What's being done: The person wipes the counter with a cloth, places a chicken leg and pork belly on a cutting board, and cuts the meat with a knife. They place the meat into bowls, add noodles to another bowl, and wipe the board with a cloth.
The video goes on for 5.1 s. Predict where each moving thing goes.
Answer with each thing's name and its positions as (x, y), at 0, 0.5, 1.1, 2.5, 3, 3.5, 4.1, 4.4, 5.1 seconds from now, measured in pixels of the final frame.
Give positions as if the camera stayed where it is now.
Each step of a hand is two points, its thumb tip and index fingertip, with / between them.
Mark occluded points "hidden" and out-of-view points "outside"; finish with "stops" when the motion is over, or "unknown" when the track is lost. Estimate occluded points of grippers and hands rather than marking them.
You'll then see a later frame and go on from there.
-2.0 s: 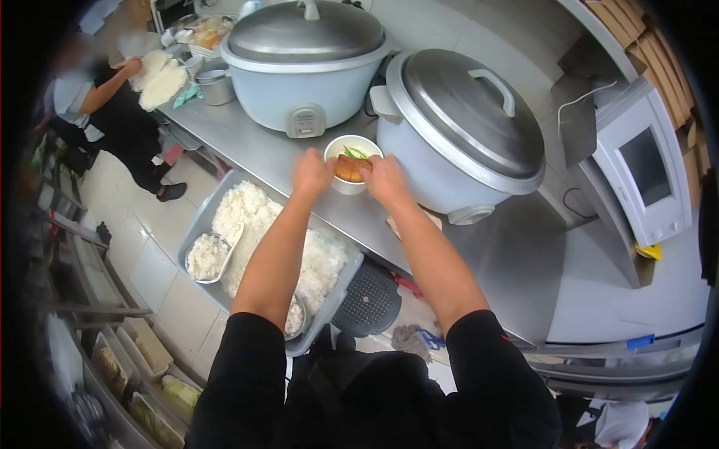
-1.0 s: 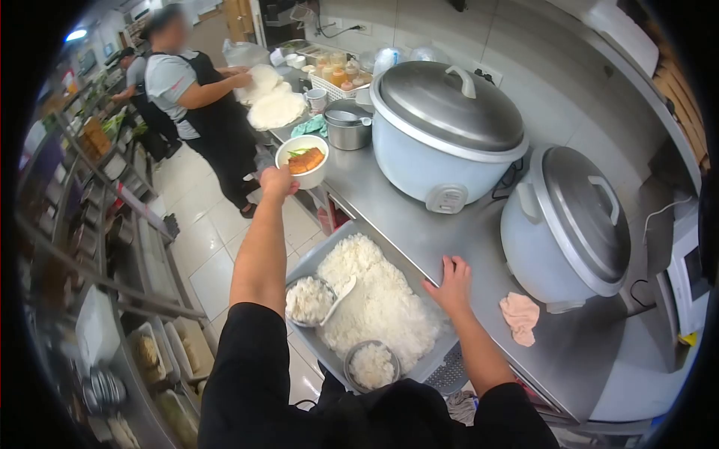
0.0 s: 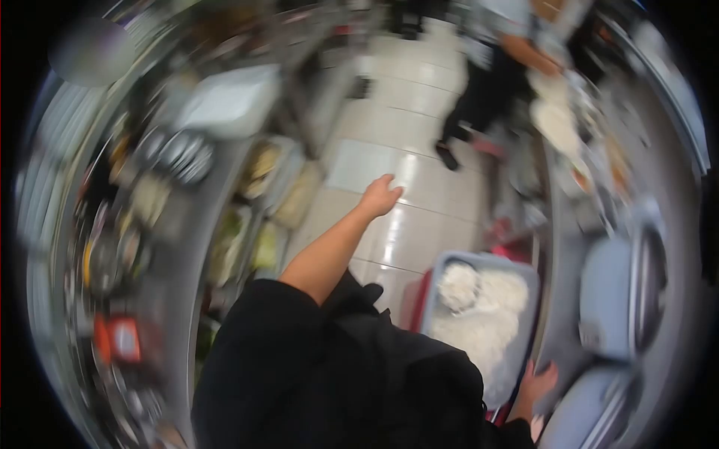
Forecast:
white paper bowl of noodles: hidden (107, 171) hidden (126, 170) (121, 168) (117, 178) (418, 109) (547, 164) hidden
left hand: (401, 189)/(392, 176) (121, 177)/(125, 176) (117, 180)/(119, 181) (120, 178)/(122, 175) (110, 175)/(113, 174) (101, 193)/(106, 189) (385, 104)/(388, 113) (452, 116)/(452, 127) (242, 184)/(251, 188)
right hand: (533, 363)/(555, 362) (465, 290)/(482, 292) (407, 242)/(423, 243) (380, 248)/(396, 252) (375, 243)/(385, 249) (317, 188)/(326, 193) (429, 126)/(432, 128) (549, 189)/(540, 184) (448, 196)/(451, 200)

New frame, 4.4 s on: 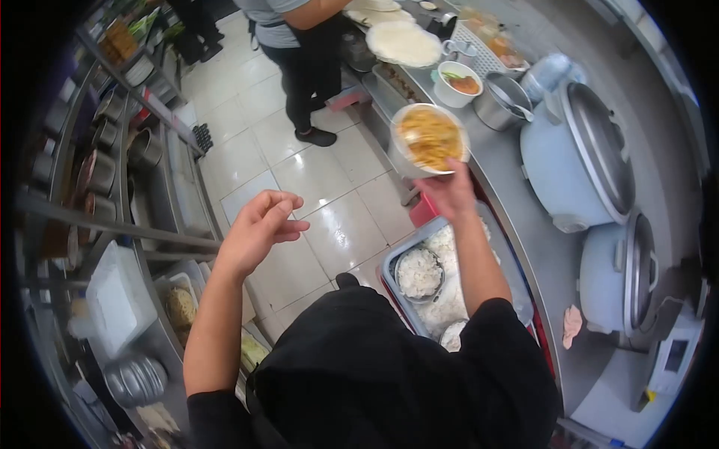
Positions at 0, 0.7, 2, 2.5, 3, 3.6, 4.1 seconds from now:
left hand: (284, 200)/(294, 203) (197, 379)/(204, 372) outside outside outside outside outside
right hand: (447, 158)/(432, 151) (346, 217)/(352, 213) outside outside outside outside outside

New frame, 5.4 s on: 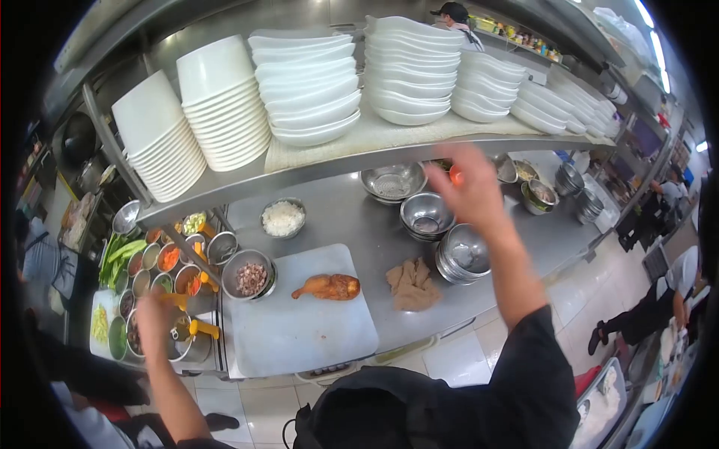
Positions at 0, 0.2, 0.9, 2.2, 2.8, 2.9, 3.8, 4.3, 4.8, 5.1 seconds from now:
yellow-handled knife: (182, 301) (170, 327) (216, 371) (255, 370) (286, 330) (288, 330) (323, 289) (326, 310) (321, 317) (321, 322)
small white square dish: (494, 62) (466, 48) (396, 23) (371, 238) stops
roast half chicken: (331, 287) (331, 287) (331, 287) (331, 287) (316, 300) (315, 300) (315, 295) (314, 295) (300, 309) (300, 309)
left hand: (168, 301)/(162, 294) (134, 327)/(125, 315) (169, 414)/(157, 403) (250, 413)/(238, 408) (281, 368)/(277, 369) (285, 368)/(279, 368) (321, 323)/(314, 324) (323, 346)/(316, 348) (324, 341)/(315, 342) (325, 341)/(318, 341)
right hand: (428, 169)/(439, 148) (413, 25)/(429, 9) (409, 16)/(417, 15) (338, 279)/(345, 266) (318, 302)/(328, 290) (319, 302)/(328, 291) (331, 296)/(343, 290) (331, 296)/(341, 291) (315, 298)/(325, 295) (297, 273)/(311, 276)

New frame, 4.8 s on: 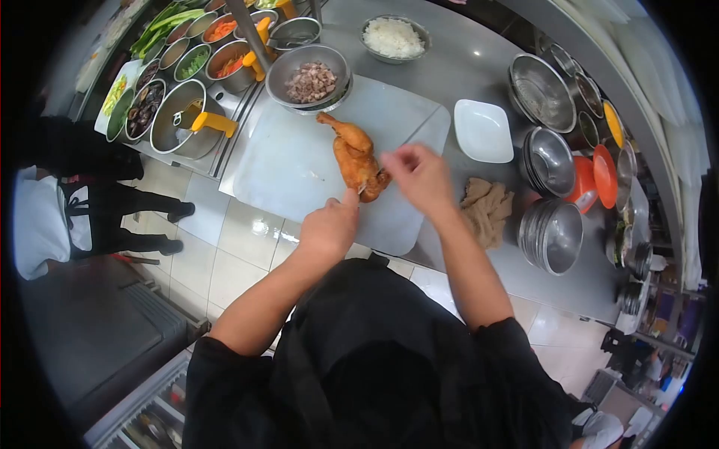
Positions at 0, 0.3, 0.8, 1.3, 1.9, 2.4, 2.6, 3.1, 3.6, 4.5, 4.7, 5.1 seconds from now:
yellow-handled knife: (371, 180) (367, 184) (389, 159) (378, 184) (364, 176) (354, 196) (349, 198) (342, 208) (320, 246) (282, 233) (314, 236) (327, 205)
roast half chicken: (357, 161) (357, 161) (357, 161) (357, 161) (357, 161) (357, 161) (357, 161) (357, 161) (357, 161) (350, 159) (372, 174) (379, 181)
roast chicken wing piece: hidden hidden (401, 181) (399, 185) (393, 199) (388, 194) (397, 185) (408, 177) (404, 179) (482, 134) stops
left hand: (355, 212)/(343, 205) (355, 212)/(348, 205) (362, 205)/(352, 198) (347, 233)/(341, 222) (325, 250)/(315, 233) (313, 251)/(304, 244) (296, 267)/(289, 253) (279, 292)/(274, 278) (281, 299)/(273, 297) (261, 296)/(259, 297) (288, 280)/(279, 280) (297, 262)/(291, 252)
right hand: (384, 156)/(397, 159) (377, 108)/(391, 121) (391, 205)/(421, 163) (397, 207)/(402, 176) (394, 211)/(405, 192) (381, 207)/(400, 179) (399, 202)/(417, 170) (416, 194)/(428, 154) (413, 196)/(402, 163) (349, 149)/(355, 112) (375, 164)/(392, 126) (405, 187)/(399, 143)

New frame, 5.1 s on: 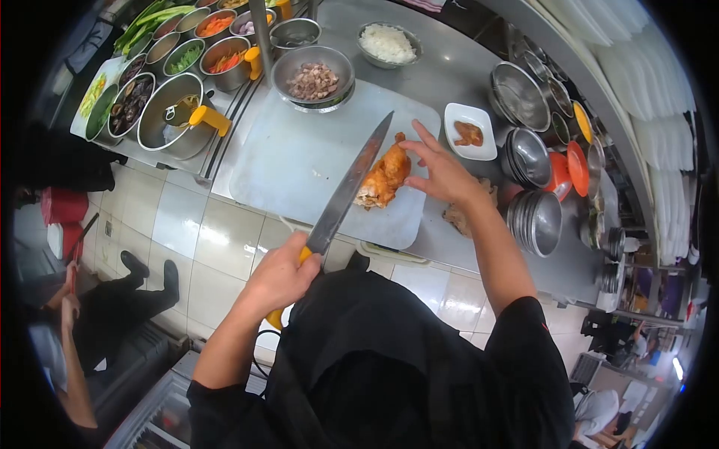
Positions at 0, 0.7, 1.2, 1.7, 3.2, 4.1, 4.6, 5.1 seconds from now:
yellow-handled knife: (342, 200) (366, 192) (382, 174) (395, 182) (308, 192) (329, 263) (298, 203) (350, 201)
roast half chicken: (385, 177) (377, 183) (373, 184) (376, 185) (360, 140) (356, 147) (378, 188) (382, 187)
roast chicken leg piece: hidden hidden hidden hidden (402, 94) (393, 113) stops
left hand: (315, 258)/(304, 250) (332, 246)/(321, 236) (357, 217)/(347, 211) (362, 224)/(353, 218) (285, 264)/(274, 255) (281, 304)/(274, 300) (257, 256)/(249, 254) (286, 240)/(278, 232)
right hand: (410, 182)/(404, 141) (396, 198)/(401, 167) (399, 206)/(408, 178) (405, 208)/(416, 186) (412, 104)/(416, 92) (367, 159)/(361, 137) (387, 215)/(387, 196) (393, 197)/(401, 183)

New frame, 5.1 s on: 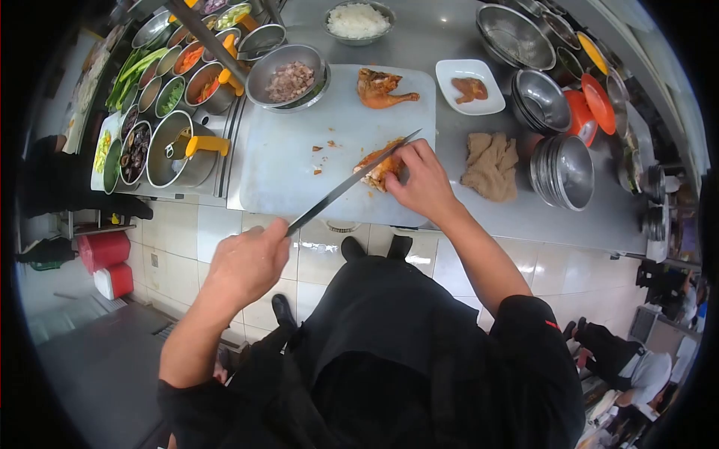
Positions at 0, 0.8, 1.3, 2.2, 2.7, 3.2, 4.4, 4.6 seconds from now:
yellow-handled knife: (339, 191) (357, 181) (354, 182) (348, 188) (357, 191) (356, 195) (385, 200) (431, 156)
roast half chicken: (381, 166) (369, 173) (369, 173) (374, 170) (373, 170) (373, 170) (425, 118) (463, 73)
left hand: (283, 243)/(274, 236) (326, 211)/(320, 207) (322, 219)/(322, 211) (313, 253)/(303, 252) (325, 239)/(317, 238) (323, 241)/(320, 235) (375, 227)/(371, 232) (423, 180)/(417, 193)
right hand: (392, 174)/(398, 158) (361, 121)/(378, 130) (367, 114)/(380, 117) (374, 189)/(394, 157) (378, 147)/(392, 146) (355, 116)/(371, 128) (409, 118)/(419, 96) (448, 77)/(456, 61)

